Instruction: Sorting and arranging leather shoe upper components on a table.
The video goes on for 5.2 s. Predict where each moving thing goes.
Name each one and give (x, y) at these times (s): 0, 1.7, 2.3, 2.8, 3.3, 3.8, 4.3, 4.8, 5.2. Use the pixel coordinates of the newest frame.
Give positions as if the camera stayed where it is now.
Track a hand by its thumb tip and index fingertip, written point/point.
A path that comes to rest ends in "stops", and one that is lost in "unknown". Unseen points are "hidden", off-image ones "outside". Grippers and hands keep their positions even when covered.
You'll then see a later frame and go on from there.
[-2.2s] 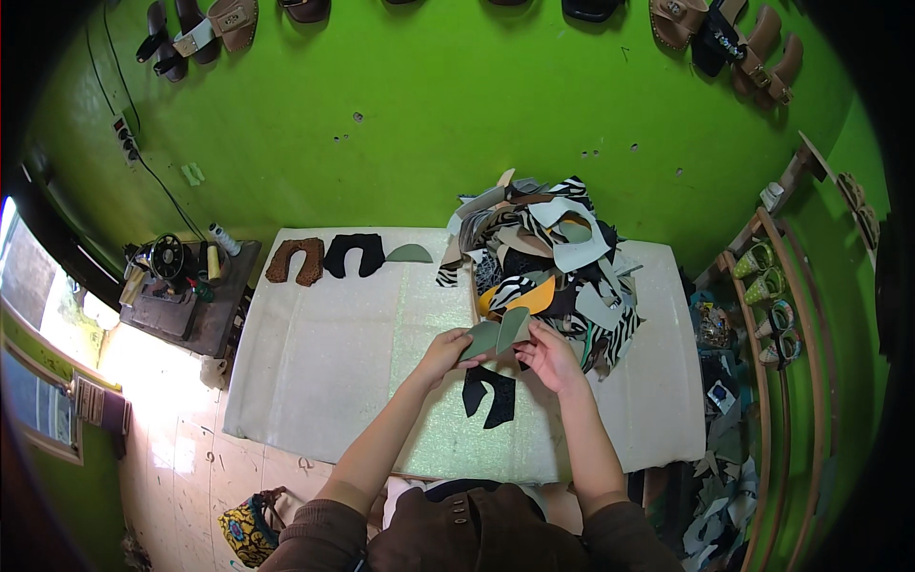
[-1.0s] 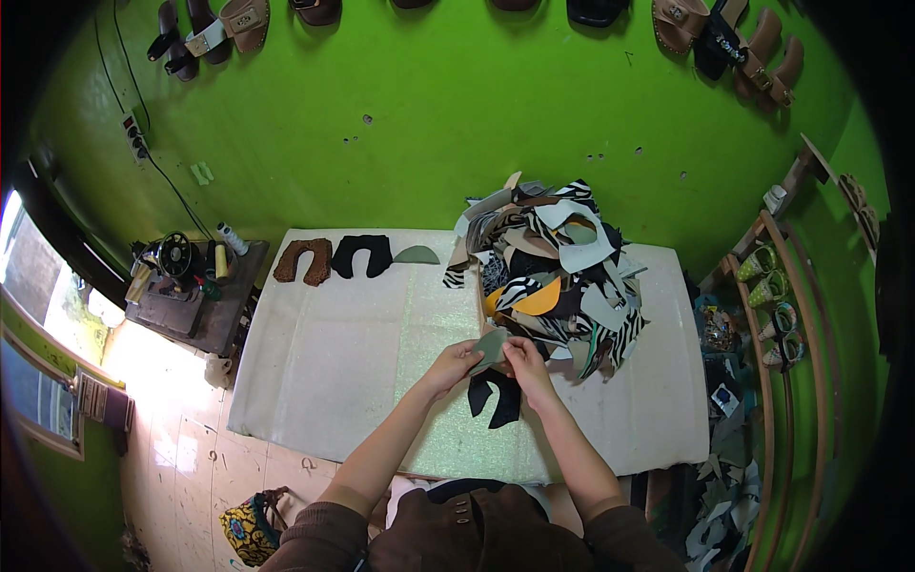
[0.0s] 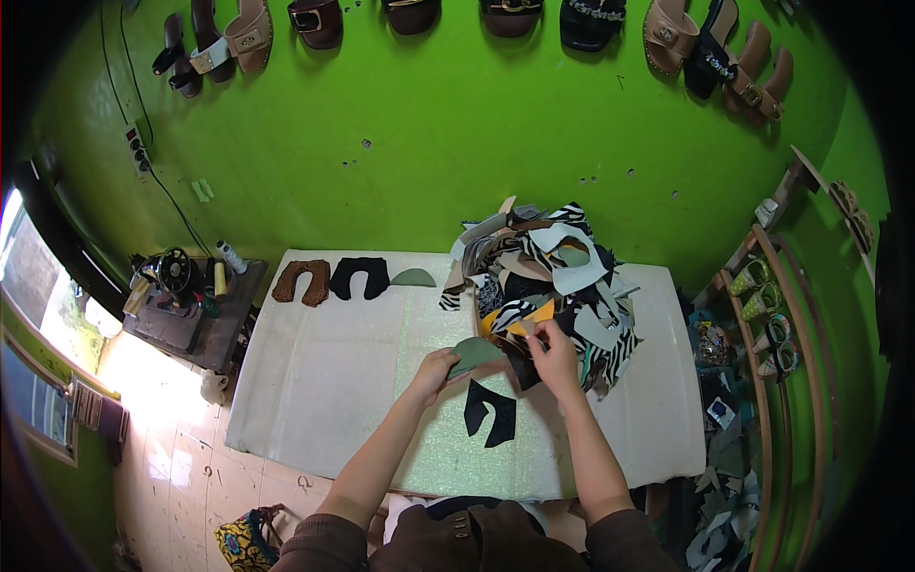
green half-moon leather pieces: (476, 353) (461, 382) (419, 371) (407, 321) (412, 275) stops
left hand: (459, 354)/(467, 353) (452, 391)/(453, 395) (408, 373)/(415, 387) (395, 332)/(391, 343) (404, 290)/(397, 289) (410, 295)/(412, 277) (414, 306)/(417, 284) (406, 358)/(410, 342) (436, 368)/(439, 350)
right hand: (526, 339)/(534, 337) (470, 383)/(469, 386) (441, 372)/(436, 380) (429, 332)/(428, 334) (435, 287)/(435, 285) (424, 292)/(424, 277) (422, 302)/(426, 284) (425, 358)/(429, 356) (454, 366)/(450, 358)

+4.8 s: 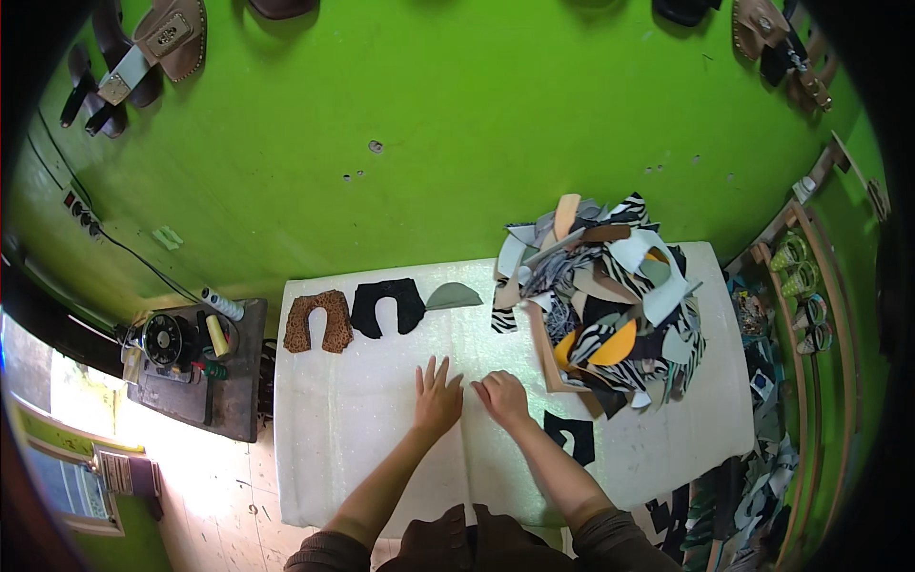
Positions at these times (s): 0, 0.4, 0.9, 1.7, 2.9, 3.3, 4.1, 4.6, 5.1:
green U-shaped leather piece: hidden hidden hidden hidden (613, 327) (610, 329) (605, 340) (603, 346) (608, 349)
yellow half-moon leather piece: (615, 346) (615, 346) (627, 333) (624, 377) stops
pale blue half-moon leather piece: hidden hidden hidden (597, 375) (607, 380) (613, 383) (614, 404) stops
left hand: (460, 391)/(460, 372) (502, 404)/(502, 383) (542, 375)/(538, 351) (573, 377)/(570, 356) (573, 368)/(569, 357) (574, 366)/(570, 359) (590, 330)/(585, 327) (593, 356)/(590, 355) (584, 349)/(586, 348)
right hand: (481, 387)/(485, 384) (526, 403)/(522, 396) (587, 347)/(579, 327) (598, 350)/(601, 340) (612, 346)/(618, 341) (611, 327)/(620, 326) (615, 349)/(618, 340) (624, 333)/(630, 319) (617, 345)/(618, 345)

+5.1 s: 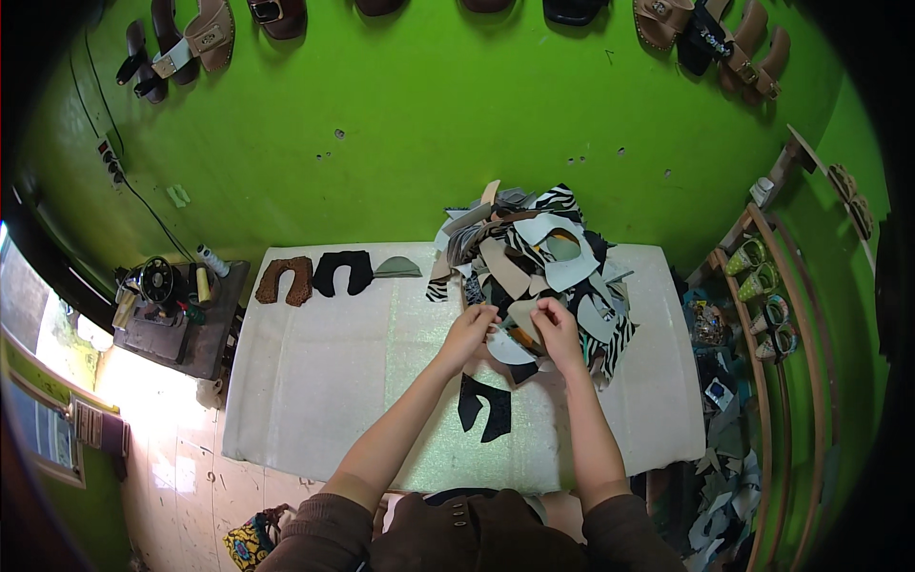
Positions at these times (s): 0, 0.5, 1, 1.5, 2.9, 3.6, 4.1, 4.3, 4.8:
green U-shaped leather piece: (520, 315) (490, 361) (466, 337) (439, 370) (428, 336) (415, 330) (390, 361) (391, 380) (384, 366)
green U-shaped leather piece: hidden hidden hidden hidden (538, 300) (460, 296) (428, 333) (414, 348) (391, 363)
left hand: (495, 310)/(503, 314) (498, 329)/(498, 323) (465, 326)/(473, 316) (448, 357)/(449, 358) (429, 320)/(439, 333) (408, 310)/(429, 308) (399, 335)/(413, 324) (403, 351)/(414, 343) (391, 374)/(395, 361)
right hand: (532, 313)/(534, 314) (506, 362)/(500, 362) (524, 343)/(510, 334) (463, 360)/(460, 336) (539, 286)/(540, 280) (472, 281)/(465, 278) (456, 318)/(452, 319) (441, 324)/(436, 323) (394, 371)/(386, 341)

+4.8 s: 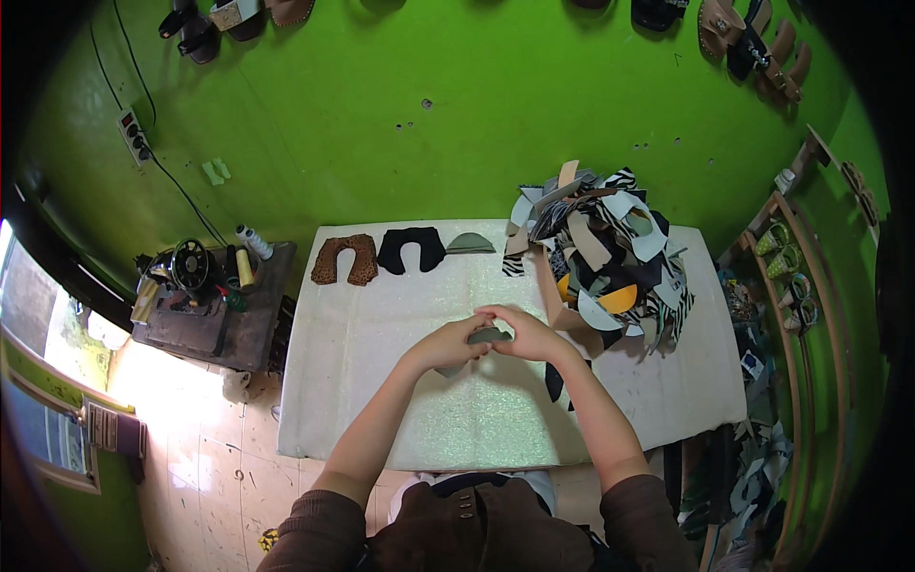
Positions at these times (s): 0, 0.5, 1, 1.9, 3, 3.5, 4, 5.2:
black U-shaped leather piece: (555, 382) (555, 382) (555, 382) (555, 382) (555, 382) (555, 382) (555, 382) (489, 331)
green U-shaped leather piece: (482, 339) (468, 297) (469, 265) stops
green U-shaped leather piece: (488, 336) (472, 295) (470, 264) stops
left hand: (489, 346)/(490, 333) (453, 304)/(460, 305) (456, 285)/(454, 276) (456, 302)/(445, 292) (446, 291)/(440, 290) (449, 292)/(443, 287) (505, 357)/(504, 343) (460, 334)/(466, 337)
right hand: (491, 344)/(482, 314) (499, 317)/(492, 314) (491, 286)/(489, 277) (496, 295)/(505, 300) (500, 301)/(508, 303) (503, 288)/(509, 291) (517, 357)/(518, 349) (506, 327)/(502, 326)

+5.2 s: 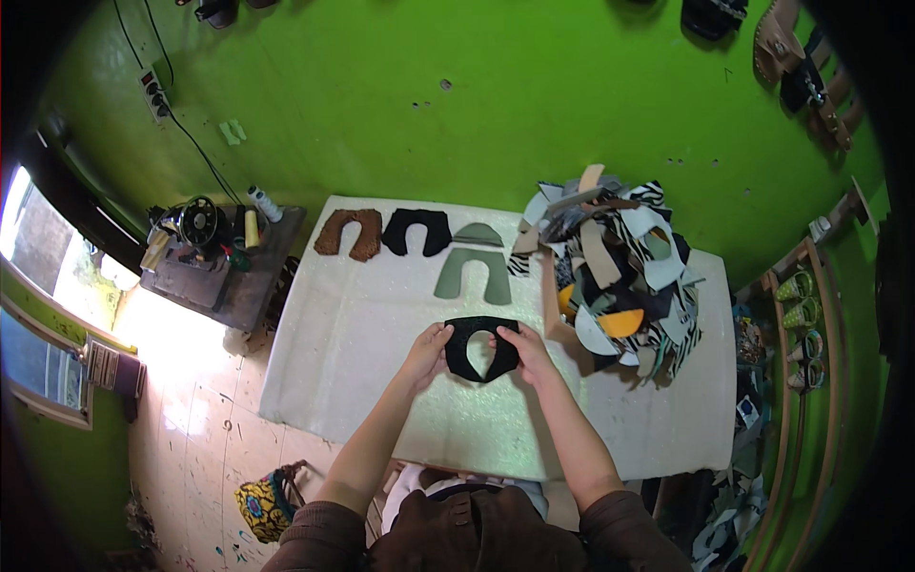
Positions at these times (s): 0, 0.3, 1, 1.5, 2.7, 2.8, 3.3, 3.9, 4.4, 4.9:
black U-shaped leather piece: (482, 330) (435, 281) (426, 223) stops
bunch of black U-shaped leather pieces: hidden hidden hidden hidden (615, 268) (609, 277) (623, 281) (655, 228) (573, 308) (521, 338)
left hand: (453, 328)/(459, 331) (408, 286)/(416, 286) (405, 232)/(398, 228) (446, 294)/(447, 281) (572, 295)/(580, 278) (562, 295)/(570, 279) (595, 296)/(598, 265) (597, 278)/(592, 249) (569, 313)/(565, 294) (496, 325)/(496, 324)
right hand: (501, 328)/(498, 326) (459, 288)/(451, 283) (453, 229)/(456, 226) (455, 295)/(449, 281) (623, 280)/(620, 268) (627, 286)/(624, 274) (652, 276)/(650, 260) (672, 231)/(676, 214) (574, 321)/(571, 294) (546, 361)/(535, 351)

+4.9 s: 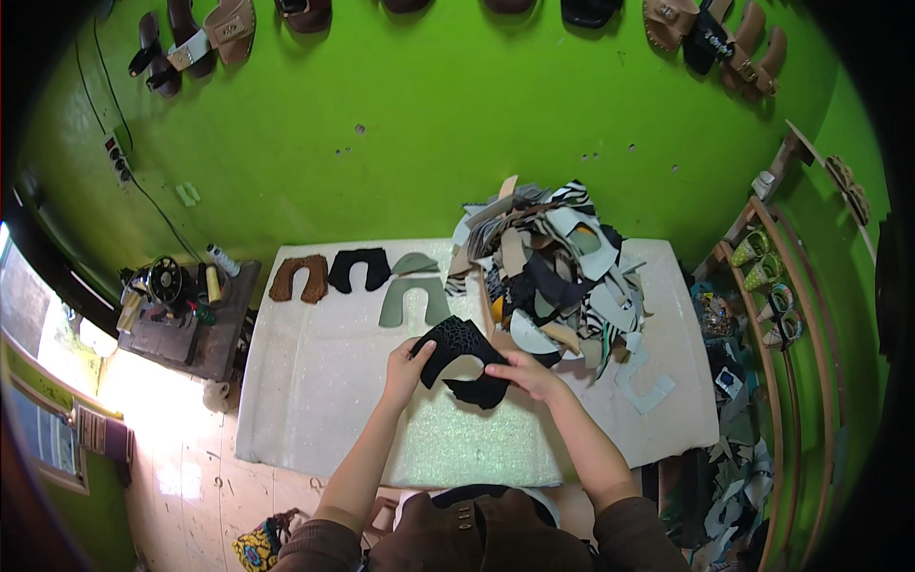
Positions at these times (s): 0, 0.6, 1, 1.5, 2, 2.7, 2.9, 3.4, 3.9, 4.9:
bunch of black U-shaped leather pieces: (460, 350) (459, 371) (462, 366) (462, 378) (466, 377) (466, 379) (464, 380) (465, 388) (464, 391) (397, 352)
left hand: (433, 342)/(436, 341) (430, 371)/(459, 375) (449, 373)/(462, 380) (444, 387)/(426, 366) (458, 389)/(455, 369) (462, 389)/(455, 366) (459, 391)/(451, 370) (457, 396)/(449, 374) (446, 388)/(462, 389) (378, 368)/(384, 356)
right hand: (488, 368)/(478, 361) (480, 372)/(473, 363) (483, 371)/(481, 350) (486, 383)/(493, 356) (474, 385)/(474, 367) (474, 385)/(473, 361) (471, 387)/(470, 362) (477, 390)/(478, 376) (486, 383)/(475, 371) (421, 361)/(410, 349)

